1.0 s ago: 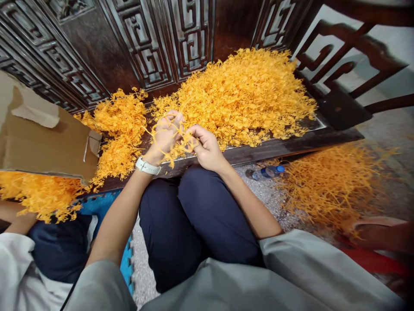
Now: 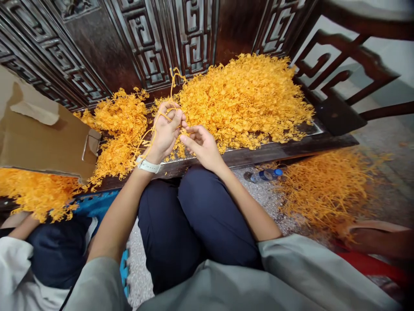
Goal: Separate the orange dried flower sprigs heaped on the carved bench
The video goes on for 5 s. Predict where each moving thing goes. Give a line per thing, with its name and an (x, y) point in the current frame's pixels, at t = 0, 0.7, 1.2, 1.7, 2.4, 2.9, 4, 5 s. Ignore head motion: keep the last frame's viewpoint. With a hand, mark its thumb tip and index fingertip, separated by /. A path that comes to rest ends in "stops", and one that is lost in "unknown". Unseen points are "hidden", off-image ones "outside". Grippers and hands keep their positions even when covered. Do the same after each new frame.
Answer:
orange dried flower sprig: (166, 112) (163, 97) (158, 106) (177, 99) (203, 49) (157, 85) (189, 75) outside
left hand: (186, 107)/(177, 108) (179, 105)/(174, 104) (171, 112)/(164, 113) (196, 105)/(188, 97) (218, 50)/(213, 50) (178, 75)/(172, 74) (198, 76)/(201, 81) (169, 129)/(169, 127)
right hand: (179, 137)/(186, 133) (188, 130)/(189, 138) (202, 122)/(201, 129) (189, 135)/(191, 134) (218, 108)/(219, 108) (211, 173)/(205, 186) (212, 120)/(205, 126) (265, 122)/(265, 122)

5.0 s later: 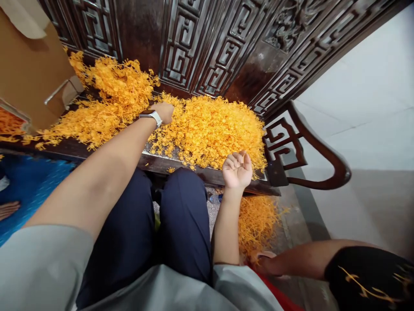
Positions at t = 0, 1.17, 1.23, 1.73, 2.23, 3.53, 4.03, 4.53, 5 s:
orange dried flower sprig: hidden (177, 83) (181, 79) (262, 66) (278, 85) (283, 144) (268, 147) (264, 160) (278, 171)
left hand: (170, 123)/(170, 121) (160, 93)/(162, 75) (162, 92)/(163, 80) (135, 88)/(123, 89) (247, 103)/(230, 107) unknown
right hand: (249, 155)/(249, 155) (177, 87)/(176, 98) (181, 85)/(180, 96) (289, 63)/(265, 81) (296, 83)/(278, 98) (279, 152)/(277, 145) (272, 153)/(280, 142) (280, 154)/(283, 151) (299, 166)/(305, 168)

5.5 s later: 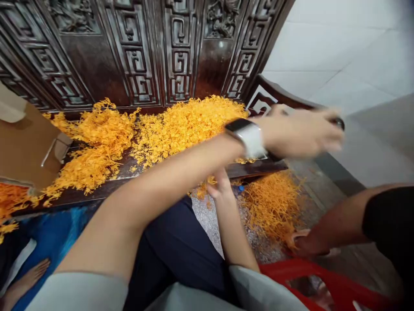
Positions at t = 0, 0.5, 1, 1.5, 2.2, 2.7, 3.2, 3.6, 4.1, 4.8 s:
orange dried flower sprig: (207, 186) (192, 151) (171, 143) (155, 138) (168, 149) (166, 148) (151, 132) (159, 147) (151, 138) (151, 128)
left hand: (333, 163)/(297, 162) (193, 123)/(201, 136) (179, 140)/(166, 151) (162, 125)/(158, 137) (175, 146)/(164, 153) (178, 145)/(162, 150) (160, 123)/(155, 134) (170, 142)/(162, 148) (160, 130)/(155, 140) (160, 125)/(152, 136)
right hand: (206, 161)/(208, 161) (195, 130)/(198, 126) (187, 137)/(190, 142) (216, 142)/(199, 148) (198, 135)/(190, 135) (179, 144)/(175, 148) (198, 157)/(191, 162) (186, 135)/(185, 141) (224, 166)/(212, 166) unknown

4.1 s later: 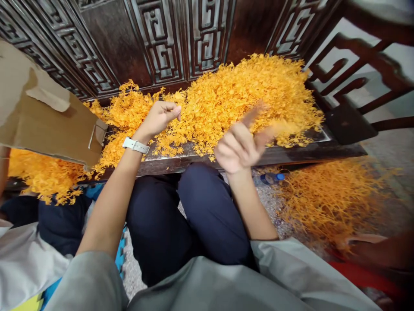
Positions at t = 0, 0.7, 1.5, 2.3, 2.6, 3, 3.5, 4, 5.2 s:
orange dried flower sprig: (173, 119) (173, 108) (178, 124) (193, 140) (179, 126) (178, 118) (169, 108) (183, 125) (184, 136)
left hand: (184, 109)/(179, 122) (184, 103)/(175, 117) (188, 113)/(183, 125) (206, 141)/(183, 142) (195, 117)/(182, 126) (187, 107)/(191, 113) (181, 106)/(179, 110) (194, 105)/(195, 111) (196, 93)/(194, 107)

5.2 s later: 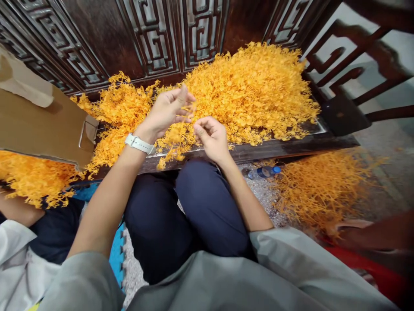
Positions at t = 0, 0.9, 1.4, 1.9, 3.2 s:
orange dried flower sprig: (180, 131) (184, 151) (196, 133) (194, 124) (195, 106)
left hand: (192, 84)/(189, 100) (185, 132)/(186, 129) (197, 122)/(195, 118) (200, 122)/(190, 125) (208, 98)/(193, 109)
right hand: (192, 125)/(193, 130) (240, 109)/(215, 115) (216, 112)/(211, 116) (204, 123)/(206, 138) (203, 122)/(204, 128)

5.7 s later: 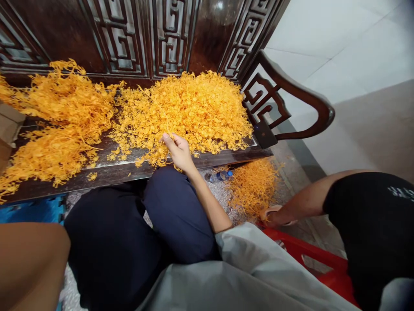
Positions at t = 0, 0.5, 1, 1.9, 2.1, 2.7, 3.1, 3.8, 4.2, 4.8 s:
orange dried flower sprig: hidden hidden (185, 93) (189, 115) (191, 111) (165, 83) (140, 69) (174, 60) (177, 68) hidden
right hand: (164, 133)/(166, 147) (164, 134)/(163, 146) (173, 112)/(171, 112) (179, 119)/(186, 113) (177, 122)/(176, 118) (169, 143)/(170, 145) (243, 217)/(249, 216) (182, 123)/(183, 126) (168, 127)/(170, 130) (189, 117)/(180, 121)

